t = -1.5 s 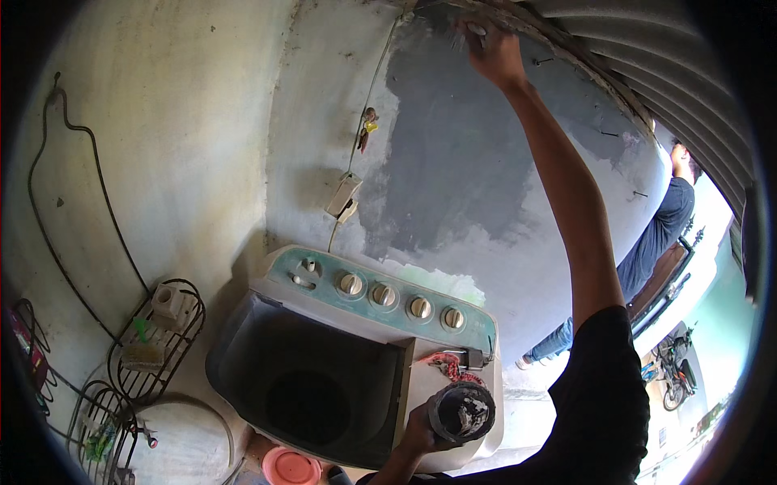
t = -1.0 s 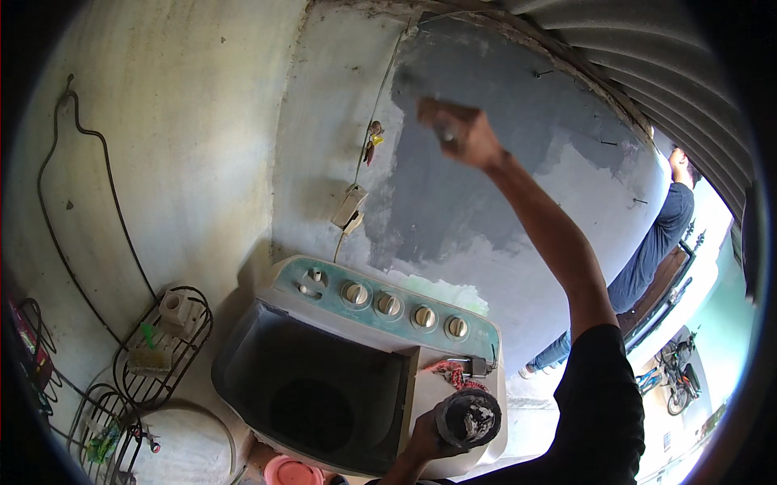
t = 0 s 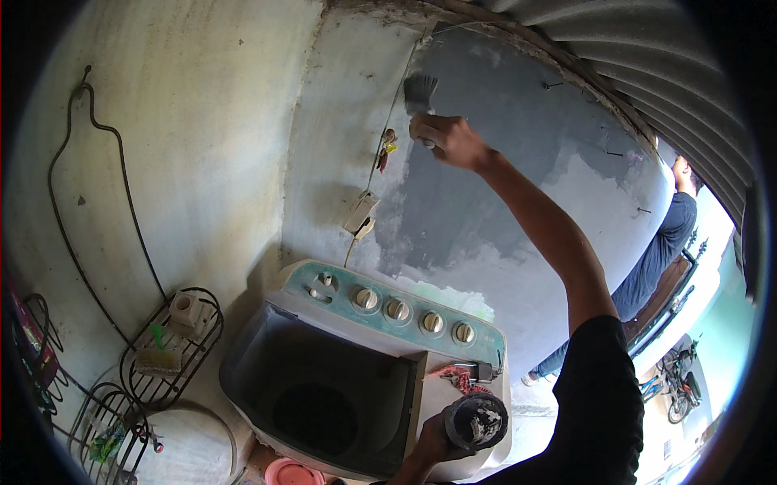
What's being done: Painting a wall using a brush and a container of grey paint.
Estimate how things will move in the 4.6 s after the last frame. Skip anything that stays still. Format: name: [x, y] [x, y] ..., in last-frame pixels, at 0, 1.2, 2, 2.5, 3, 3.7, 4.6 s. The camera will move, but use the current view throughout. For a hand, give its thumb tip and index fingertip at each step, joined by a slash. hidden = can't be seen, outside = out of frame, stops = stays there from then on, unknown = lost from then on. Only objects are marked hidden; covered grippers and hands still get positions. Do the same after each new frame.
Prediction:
flat paintbrush with grey handle: [420, 110] [507, 68] [502, 65] [478, 58] [507, 77] [500, 120] [423, 262]
right hand: [439, 141]/[417, 133] [511, 72]/[507, 68] [500, 71]/[492, 63] [479, 69]/[470, 60] [506, 100]/[495, 90] [509, 132]/[499, 126] [439, 284]/[432, 273]

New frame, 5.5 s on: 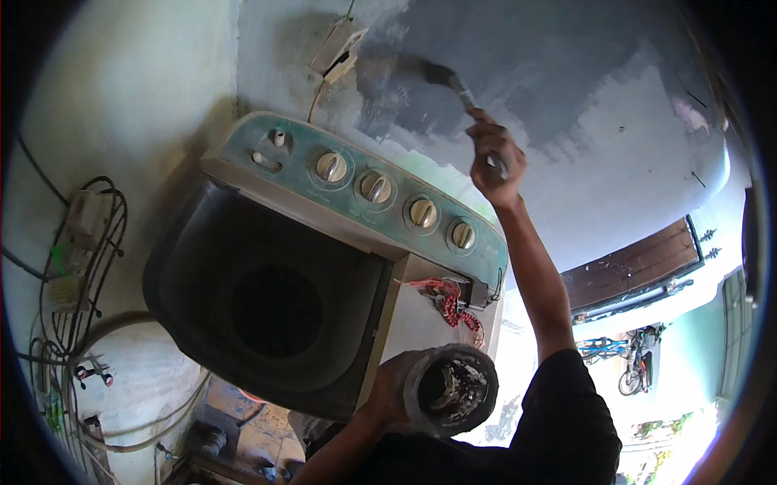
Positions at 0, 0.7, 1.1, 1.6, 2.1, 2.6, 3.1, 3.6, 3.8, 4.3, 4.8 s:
flat paintbrush with grey handle: [467, 101] [468, 134] [443, 142] [466, 141] [471, 141] [440, 126] [432, 138] [435, 128] [438, 131] [446, 132] [448, 126]
small plastic cup of grey paint: [449, 389] [482, 386] [490, 391] [489, 387] [491, 390] [485, 383] [482, 381] [488, 390] [482, 382] [488, 388] [492, 393]
left hand: [442, 412]/[432, 358] [456, 406]/[451, 367] [454, 402]/[452, 372] [452, 402]/[450, 374] [453, 404]/[453, 372] [455, 408]/[452, 369] [460, 406]/[454, 365] [453, 405]/[453, 369] [454, 404]/[456, 363] [454, 413]/[457, 368] [456, 413]/[460, 373]
right hand: [478, 139]/[481, 143] [492, 173]/[509, 174] [470, 171]/[484, 175] [480, 176]/[500, 179] [481, 181]/[501, 182] [454, 170]/[472, 170] [453, 168]/[465, 174] [450, 166]/[470, 166] [454, 166]/[469, 170] [464, 159]/[476, 170] [471, 152]/[486, 160]

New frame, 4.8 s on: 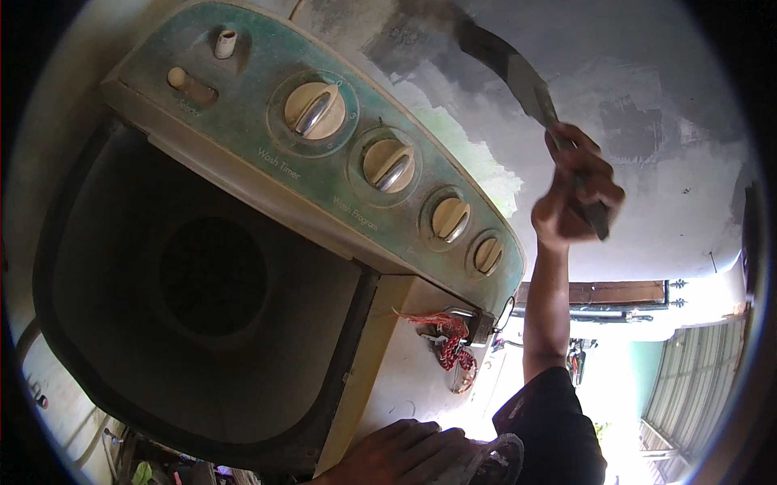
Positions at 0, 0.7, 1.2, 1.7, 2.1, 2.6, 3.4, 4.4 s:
flat paintbrush with grey handle: [540, 103] [557, 114] [518, 43] [641, 3] [425, 57] outside outside [693, 184]
small plastic cup of grey paint: [489, 463] [491, 463] [486, 465] [481, 463] [482, 463] [478, 461] [477, 452] [463, 440]
left hand: [443, 475]/[455, 436] outside/[468, 440] [439, 472]/[467, 434] [446, 472]/[462, 428] [451, 484]/[468, 425] [450, 481]/[464, 424] [446, 475]/[468, 419] [435, 463]/[457, 414]
right hand: [560, 157]/[581, 182] [581, 192]/[610, 208] [534, 106]/[554, 131] [640, 62]/[658, 97] [449, 132]/[443, 134] [557, 45]/[573, 30] [546, 33]/[556, 3] [676, 253]/[696, 282]

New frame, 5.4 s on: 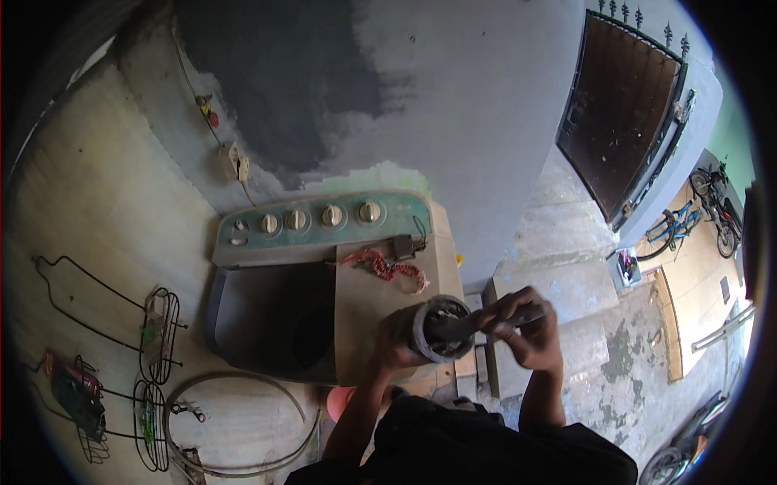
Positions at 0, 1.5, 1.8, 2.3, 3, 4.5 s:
flat paintbrush with grey handle: [474, 323] [566, 303] [557, 313] [526, 252] [557, 251] [451, 156]
small plastic cup of grey paint: [442, 329] [505, 334] [506, 328] [484, 278] [506, 264] [425, 200]
left hand: [446, 345]/[433, 309] [509, 341]/[499, 303] [510, 340]/[497, 296] [494, 324]/[468, 252] [499, 297]/[505, 236] [438, 221]/[419, 183]
right hand: [490, 326]/[504, 315] [561, 327]/[560, 279] [560, 326]/[552, 309] [531, 278]/[538, 255] [559, 254]/[563, 240] [451, 146]/[449, 141]

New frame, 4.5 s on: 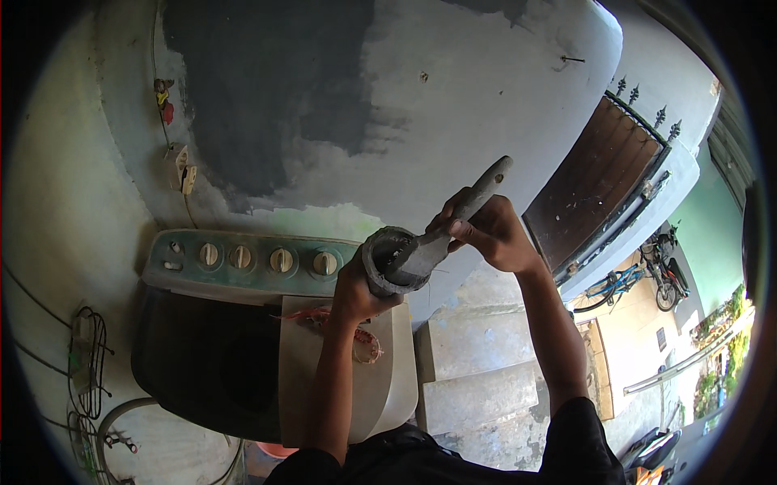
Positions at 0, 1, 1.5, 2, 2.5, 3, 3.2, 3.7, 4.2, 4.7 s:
flat paintbrush with grey handle: [444, 234] [468, 64] outside outside outside outside outside outside [391, 51] [429, 53]
small plastic cup of grey paint: [393, 262] [377, 251] stops
left hand: [403, 286]/[390, 243] [392, 275]/[371, 237] [391, 273]/[370, 237] [393, 269]/[369, 232] stops
right hand: [450, 225]/[445, 214] [481, 60]/[473, 54] outside outside outside outside outside outside [404, 40]/[394, 33] [447, 42]/[439, 35]

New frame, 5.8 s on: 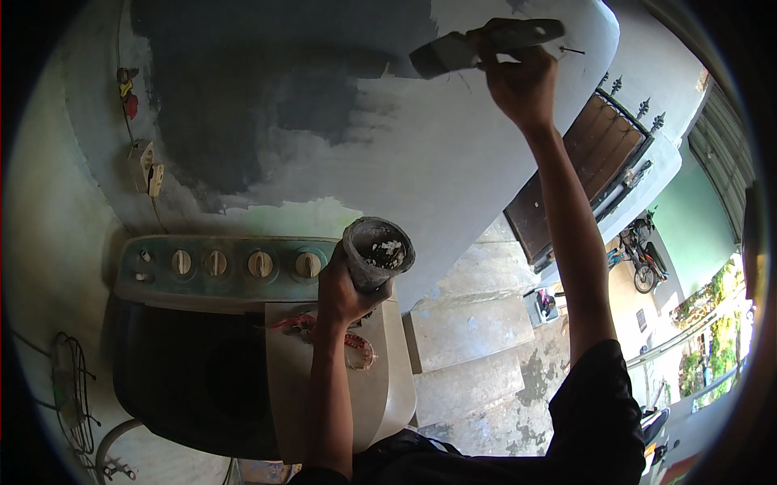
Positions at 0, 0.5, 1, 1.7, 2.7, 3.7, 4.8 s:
flat paintbrush with grey handle: [474, 45] [486, 51] [463, 60] [489, 10] outside [493, 41] [489, 66]
small plastic cup of grey paint: hidden [380, 256] [370, 266] [362, 269] [364, 271] [364, 280] [363, 284]
right hand: [479, 38]/[476, 28] [491, 48]/[489, 42] [485, 49]/[482, 41] outside outside [497, 63]/[494, 56] [495, 77]/[500, 76]

